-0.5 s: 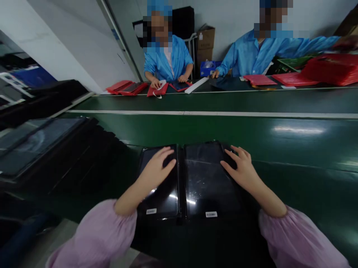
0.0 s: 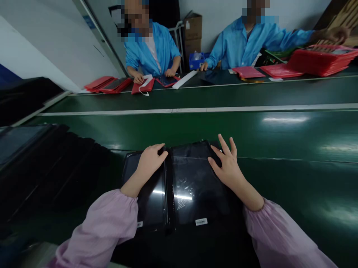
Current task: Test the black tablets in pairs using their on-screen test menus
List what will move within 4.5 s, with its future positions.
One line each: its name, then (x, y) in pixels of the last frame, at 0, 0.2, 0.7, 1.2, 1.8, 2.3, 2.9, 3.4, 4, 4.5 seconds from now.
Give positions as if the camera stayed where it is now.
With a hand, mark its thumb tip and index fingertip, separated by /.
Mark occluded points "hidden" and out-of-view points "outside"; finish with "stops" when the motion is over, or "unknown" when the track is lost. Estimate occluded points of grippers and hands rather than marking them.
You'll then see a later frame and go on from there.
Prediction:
black tablet: (147, 194) (147, 191) (143, 190) (156, 182) stops
black tablet: (197, 185) (197, 186) (199, 187) (210, 180) stops
left hand: (165, 151)/(166, 145) (154, 149)/(154, 142) (122, 167)/(131, 165) (134, 181)/(133, 166) (144, 182)/(122, 169) (119, 185)/(133, 177) (139, 188)/(125, 172) (137, 200)/(128, 174) (134, 206)/(129, 174) (125, 189)/(125, 170)
right hand: (206, 156)/(205, 147) (216, 156)/(215, 145) (233, 181)/(227, 168) (245, 197)/(235, 189) (260, 189)/(247, 175) (244, 191)/(241, 172) (228, 218)/(214, 217) (219, 213)/(206, 208) (204, 216)/(194, 212) (224, 198)/(203, 191)

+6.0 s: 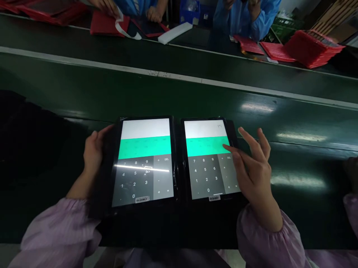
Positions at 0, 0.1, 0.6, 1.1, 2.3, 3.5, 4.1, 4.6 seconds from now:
black tablet: (144, 162) (143, 162) (145, 161) (145, 161) (153, 160) stops
left hand: (94, 132)/(117, 127) (98, 126)/(118, 122) (101, 125)/(119, 123) (104, 127)/(118, 124) (114, 132)/(119, 121) (121, 140)/(118, 118) (119, 135)/(120, 122) (123, 129)/(123, 116)
right hand: (230, 153)/(218, 149) (220, 159)/(209, 158) (206, 162)/(197, 159) (228, 148)/(218, 146) (162, 146)/(158, 145) (158, 149)/(155, 147) (196, 137)/(192, 134) unknown

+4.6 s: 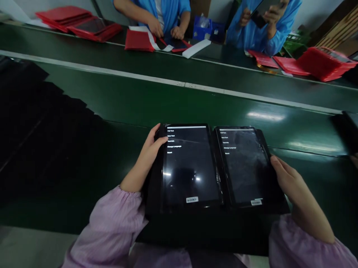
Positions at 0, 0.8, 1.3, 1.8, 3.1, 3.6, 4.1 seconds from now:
left hand: (167, 136)/(162, 123) (163, 135)/(163, 125) (162, 137)/(163, 124) (164, 141)/(162, 123) (165, 132)/(164, 120) (165, 134)/(163, 121) (170, 143)/(160, 122)

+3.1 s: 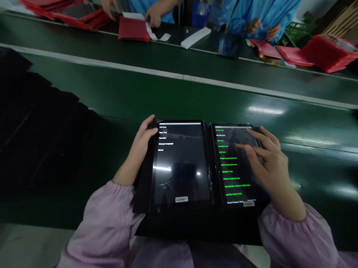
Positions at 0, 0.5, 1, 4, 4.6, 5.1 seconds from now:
black tablet: (182, 162) (181, 163) (182, 163) (318, 166) stops
black tablet: hidden hidden hidden (37, 103) (234, 173) (229, 168)
left hand: (157, 127)/(156, 114) (157, 129)/(155, 115) (163, 139)/(153, 116) (119, 152)/(116, 132) unknown
right hand: (245, 146)/(234, 145) (241, 150)/(230, 146) (273, 155)/(257, 151) unknown

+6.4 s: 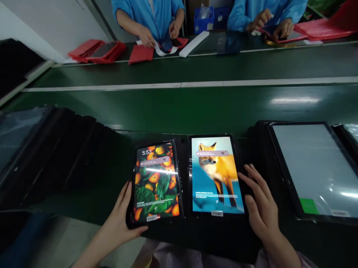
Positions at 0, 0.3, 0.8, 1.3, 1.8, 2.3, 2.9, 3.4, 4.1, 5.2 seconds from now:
black tablet: (157, 181) (157, 174) stops
left hand: (145, 217)/(126, 181) (143, 207)/(131, 173) (151, 186)/(124, 164) (138, 184)/(130, 167) (138, 193)/(131, 170) (154, 199)/(132, 171) (139, 191)/(128, 166) (142, 200)/(131, 166) (135, 146)/(136, 140) (136, 136)/(139, 135)
right hand: (245, 192)/(237, 172) (230, 223)/(216, 216) (244, 210)/(232, 186) (232, 209)/(218, 205) (237, 204)/(223, 198) (234, 200)/(225, 188) (219, 208)/(210, 204) (227, 203)/(215, 198) (222, 198)/(211, 196) (242, 162)/(231, 159)

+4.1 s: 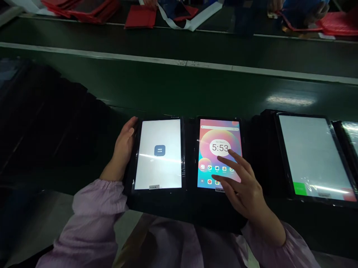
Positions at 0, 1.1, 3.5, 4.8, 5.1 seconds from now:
left hand: (135, 124)/(135, 118) (135, 114)/(138, 113) (136, 116)/(142, 115) (145, 145)/(145, 111) (149, 154)/(148, 116)
right hand: (223, 178)/(211, 177) (244, 148)/(233, 144) (240, 148)/(229, 145) (177, 146)/(171, 144) (156, 158)/(152, 156)

